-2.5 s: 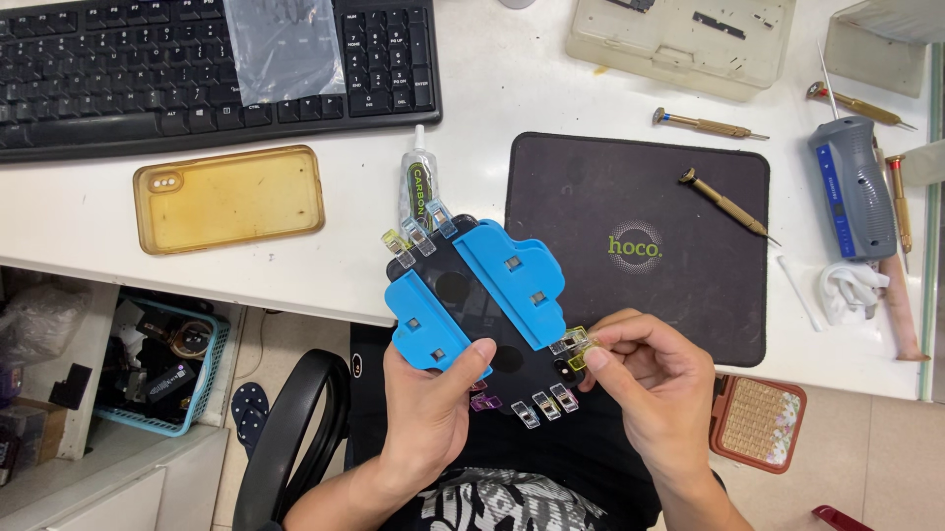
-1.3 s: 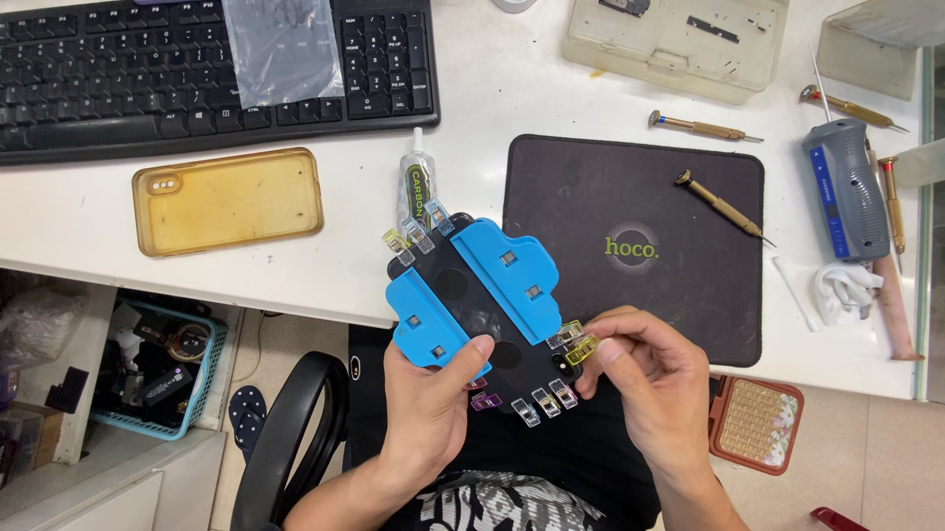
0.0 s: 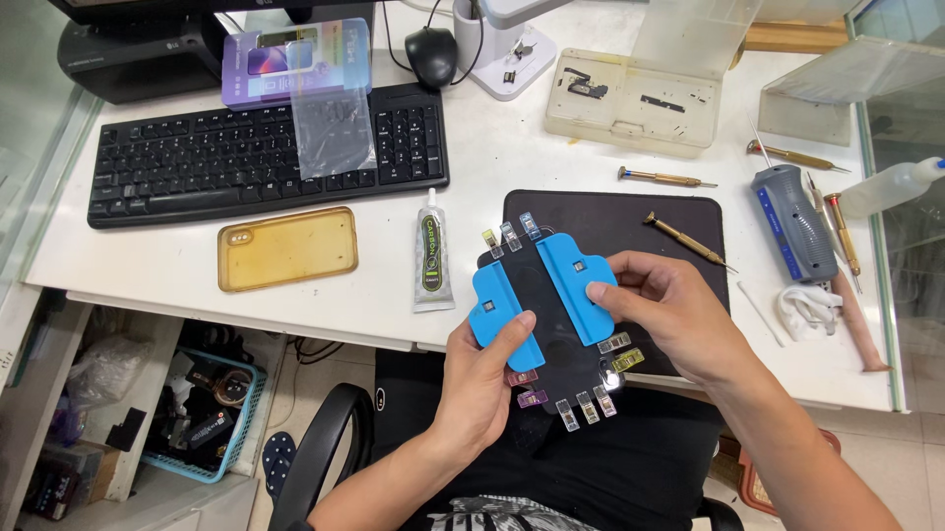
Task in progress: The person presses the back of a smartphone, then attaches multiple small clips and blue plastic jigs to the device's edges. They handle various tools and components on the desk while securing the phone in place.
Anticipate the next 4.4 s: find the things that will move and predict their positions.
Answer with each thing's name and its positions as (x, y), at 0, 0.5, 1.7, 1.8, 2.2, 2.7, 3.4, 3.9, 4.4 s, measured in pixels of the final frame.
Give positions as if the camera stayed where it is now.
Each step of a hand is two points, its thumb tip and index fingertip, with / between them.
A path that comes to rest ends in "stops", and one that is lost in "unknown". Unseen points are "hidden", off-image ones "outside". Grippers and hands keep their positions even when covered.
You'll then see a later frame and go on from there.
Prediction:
black smartphone with blue clamps and small clips: (546, 316) (562, 309) (598, 291) (598, 290) (597, 288) (599, 290) (596, 306) stops
brass screwdriver with dark cap: (688, 240) (688, 240) hidden hidden hidden hidden (690, 239) (663, 210) hidden
brass screwdriver with blue band: (666, 178) (666, 178) (666, 178) (666, 178) (666, 178) (666, 178) (666, 178) (646, 197) (629, 198)
left hand: (525, 314)/(531, 301) (532, 306)/(546, 291) (568, 385)/(541, 325) (577, 411)/(545, 336) (577, 421)/(551, 344) (575, 420)/(557, 349) (599, 295)/(613, 261) (602, 131)/(608, 108) (545, 237)/(551, 199)
right hand: (593, 291)/(583, 285) (608, 291)/(592, 271) (615, 251)/(602, 240) (614, 251)/(602, 240) (608, 246)/(596, 230) (610, 243)/(610, 230) (709, 259)/(718, 241) (692, 224)/(696, 214) (687, 217)/(683, 205)

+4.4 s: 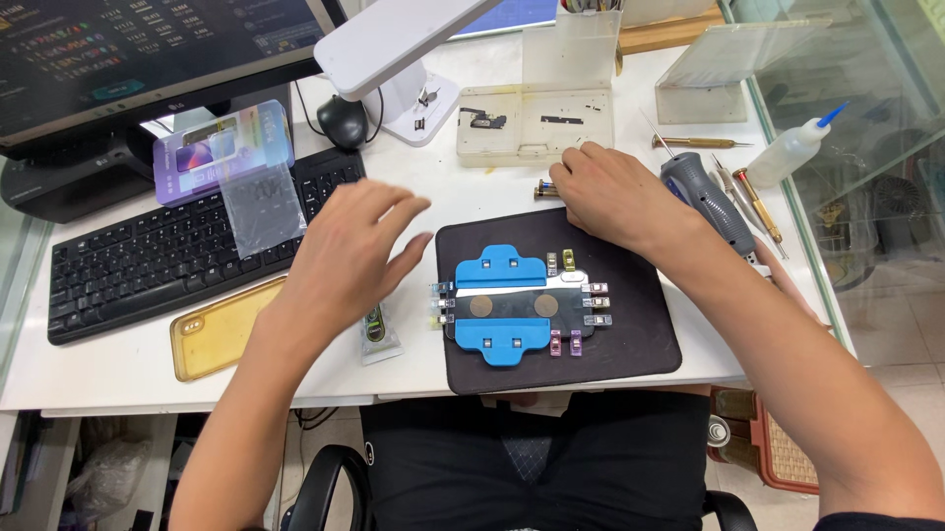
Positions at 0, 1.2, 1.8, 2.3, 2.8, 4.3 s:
brass screwdriver with dark cap: hidden (778, 286) (708, 295) (643, 343) (552, 410) (238, 481)
brass screwdriver with blue band: (546, 189) (769, 281) (700, 291) (639, 339) (552, 407) (233, 474)
crumpled white tissue: hidden (738, 263) (750, 262) (732, 268) (497, 355) outside
white cotton swab: (684, 277) (684, 277) (666, 274) (590, 310) (495, 356) hidden
left hand: (428, 239)/(422, 205) (666, 451)/(681, 419) (696, 430)/(706, 393) (675, 427)/(679, 394) (500, 361)/(527, 320) outside
right hand: (578, 194)/(572, 184) (743, 275)/(756, 256) (698, 301)/(710, 281) (731, 291)/(743, 277) (516, 371)/(519, 352) (226, 486)/(218, 500)

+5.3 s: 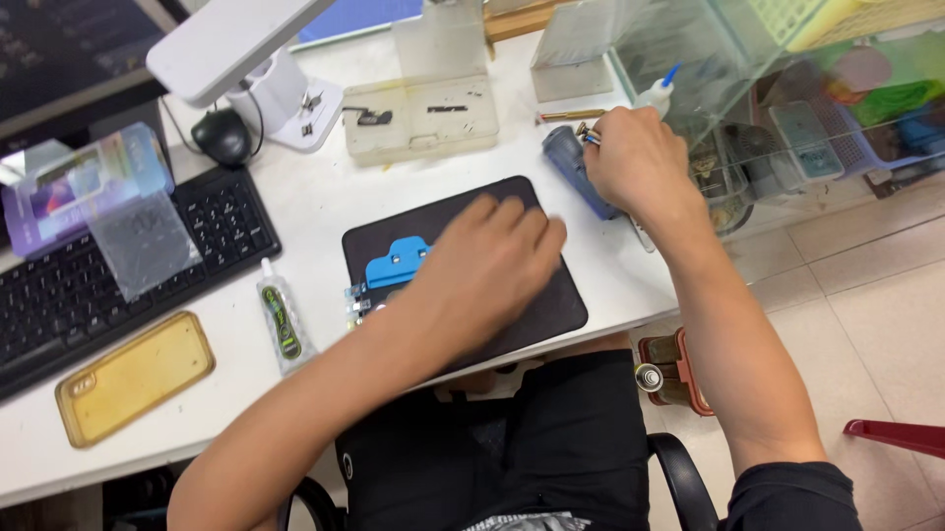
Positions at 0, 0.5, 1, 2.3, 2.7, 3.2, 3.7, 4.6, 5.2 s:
brass screwdriver with dark cap: (589, 136) (615, 145) (623, 144) (572, 149) (526, 131) (496, 182) (471, 224) (612, 311) (736, 332)
brass screwdriver with blue band: hidden hidden hidden (568, 155) (536, 184) (502, 215) (473, 241) (607, 318) (729, 329)
brass screwdriver with wide cap: (571, 115) (585, 112) (608, 79) (538, 204) (523, 206) (498, 230) (473, 252) (605, 325) (722, 330)
gold screwdriver with red bands: hidden hidden hidden (535, 217) (514, 206) (489, 234) (466, 261) (576, 336) (692, 329)
metal tweezers: hidden hidden hidden (552, 235) (544, 230) (518, 249) (493, 266) (626, 333) (749, 328)
left hand: (520, 268)/(531, 249) (567, 110)/(567, 98) (584, 94)/(586, 80) (515, 155)/(542, 166) (503, 158)/(529, 156) (448, 192)/(466, 175) (449, 216)/(469, 205) (599, 297)/(624, 291) (748, 318)/(752, 323)
right hand: (596, 146)/(608, 150) (637, 163)/(640, 162) (627, 165)/(645, 161) (543, 170)/(569, 171) (528, 147)/(541, 150) (463, 180)/(470, 167) (601, 177)/(603, 160) (653, 333)/(654, 317) (770, 360)/(779, 331)

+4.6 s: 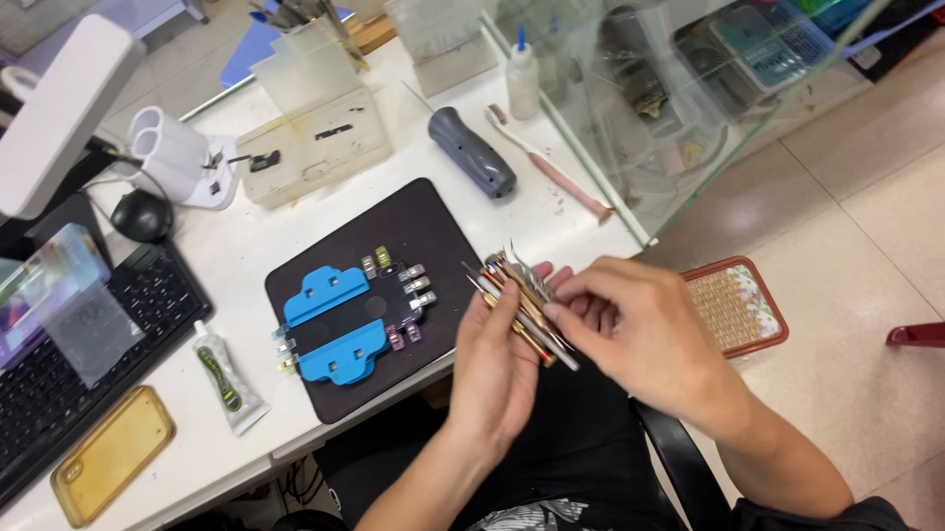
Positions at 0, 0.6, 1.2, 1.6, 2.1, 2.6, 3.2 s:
brass screwdriver with dark cap: (524, 295) (695, 281) hidden hidden hidden hidden hidden
brass screwdriver with blue band: (521, 302) (688, 280) hidden hidden hidden hidden hidden
brass screwdriver with wide cap: (521, 310) (683, 282) hidden hidden hidden hidden hidden
gold screwdriver with red bands: (518, 324) (677, 282) hidden hidden hidden hidden hidden
metal tweezers: (534, 314) (703, 275) hidden hidden hidden hidden hidden
left hand: (506, 285)/(534, 272) (703, 264)/(710, 268) (595, 136)/(572, 142) (566, 138)/(539, 148) (606, 120)/(567, 132) (607, 361)/(606, 335) (178, 407)/(122, 399)
right hand: (558, 309)/(560, 292) (725, 303)/(730, 271) (712, 374)/(714, 361) (693, 405)/(696, 393) (696, 383)/(699, 366) (661, 336)/(657, 314) (335, 355)/(308, 334)

